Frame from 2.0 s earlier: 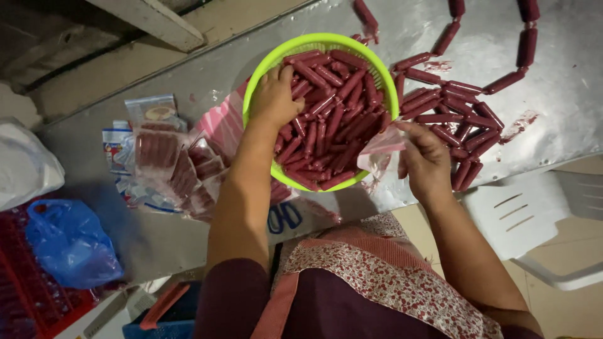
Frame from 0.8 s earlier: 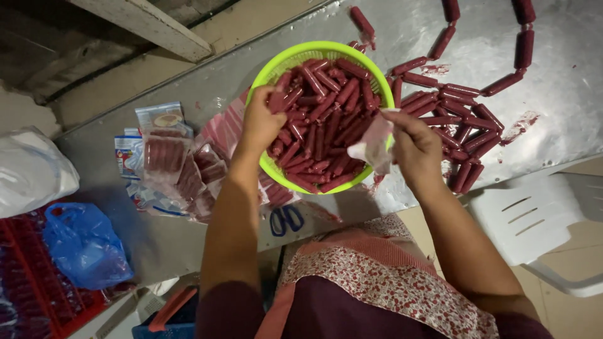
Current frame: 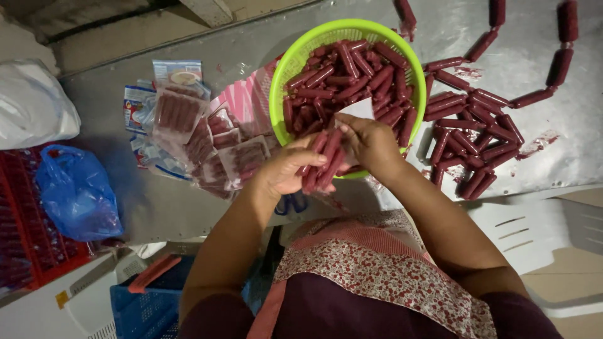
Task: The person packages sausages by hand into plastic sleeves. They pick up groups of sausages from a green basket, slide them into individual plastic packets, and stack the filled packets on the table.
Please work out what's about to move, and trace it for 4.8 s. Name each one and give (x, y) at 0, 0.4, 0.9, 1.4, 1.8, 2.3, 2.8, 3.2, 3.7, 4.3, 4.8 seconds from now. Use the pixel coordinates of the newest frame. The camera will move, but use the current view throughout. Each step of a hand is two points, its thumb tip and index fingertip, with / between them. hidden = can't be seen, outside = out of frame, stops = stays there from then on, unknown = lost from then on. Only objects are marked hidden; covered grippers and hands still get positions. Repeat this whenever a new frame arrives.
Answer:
clear plastic packet with pink print: (356, 118) (363, 116) (357, 117) (351, 113) (351, 125) (343, 144) (337, 145) (333, 141) (323, 147) (317, 154) (323, 151)
bunch of red sausages: (323, 160) (329, 152) (328, 134) (339, 135) (341, 130) (342, 147) (338, 145) (335, 142) (323, 148) (318, 155) (323, 153)
left hand: (328, 163)/(337, 141) (334, 164)/(345, 136) (335, 155)/(330, 111) (336, 149)/(333, 128) (348, 140)/(339, 113) (338, 154)/(340, 136) (332, 165)/(329, 143) (323, 149)/(325, 126) (308, 143)/(316, 125) (289, 155)/(282, 130) (294, 132)/(287, 123)
right hand: (341, 128)/(335, 121) (350, 120)/(343, 116) (353, 111)/(346, 104) (345, 111)/(336, 106) (345, 116)/(338, 113) (337, 126)/(335, 134) (342, 149)/(346, 126) (342, 152)/(340, 149) (322, 142)/(326, 127) (334, 141)/(325, 129) (325, 130)/(316, 127)

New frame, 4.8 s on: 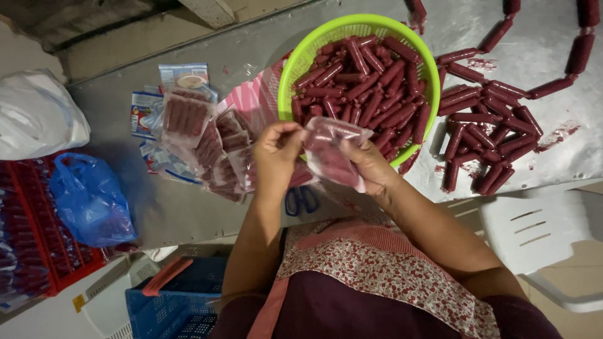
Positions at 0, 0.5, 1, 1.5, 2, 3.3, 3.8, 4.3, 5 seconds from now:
clear plastic packet with pink print: (334, 153) (329, 152) (324, 149) (324, 157) (323, 154) (194, 112) (213, 79) stops
bunch of red sausages: (334, 154) (329, 153) (323, 151) (323, 158) (322, 156) (194, 111) (213, 79) stops
clear plastic packet with pink print: hidden hidden hidden hidden hidden hidden (265, 91) (260, 99) (303, 195)
left hand: (304, 134)/(297, 125) (319, 154)/(302, 122) (294, 136)/(293, 125) (282, 132)/(287, 125) (301, 151)/(298, 148) (235, 120)/(230, 115) (265, 114)/(254, 108) (250, 105)/(251, 102) (301, 189)/(301, 180)
right hand: (336, 131)/(326, 128) (339, 135)/(329, 127) (338, 131)/(324, 125) (338, 136)/(321, 141) (331, 139)/(319, 141) (329, 169)/(321, 160) (346, 168)/(337, 160) (339, 168)/(331, 156) (312, 192)/(301, 174)

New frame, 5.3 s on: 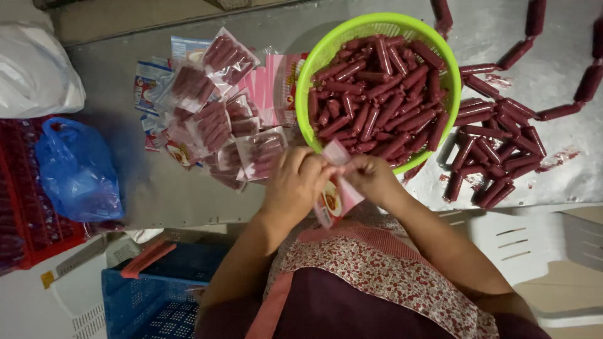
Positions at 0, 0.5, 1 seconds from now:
clear plastic packet with pink print: (334, 188) (358, 180) (477, 131)
left hand: (335, 170)/(324, 162) (362, 167)/(360, 163) (392, 111)/(391, 70)
right hand: (339, 174)/(343, 180) (371, 159)/(370, 169) (511, 136)/(519, 128)

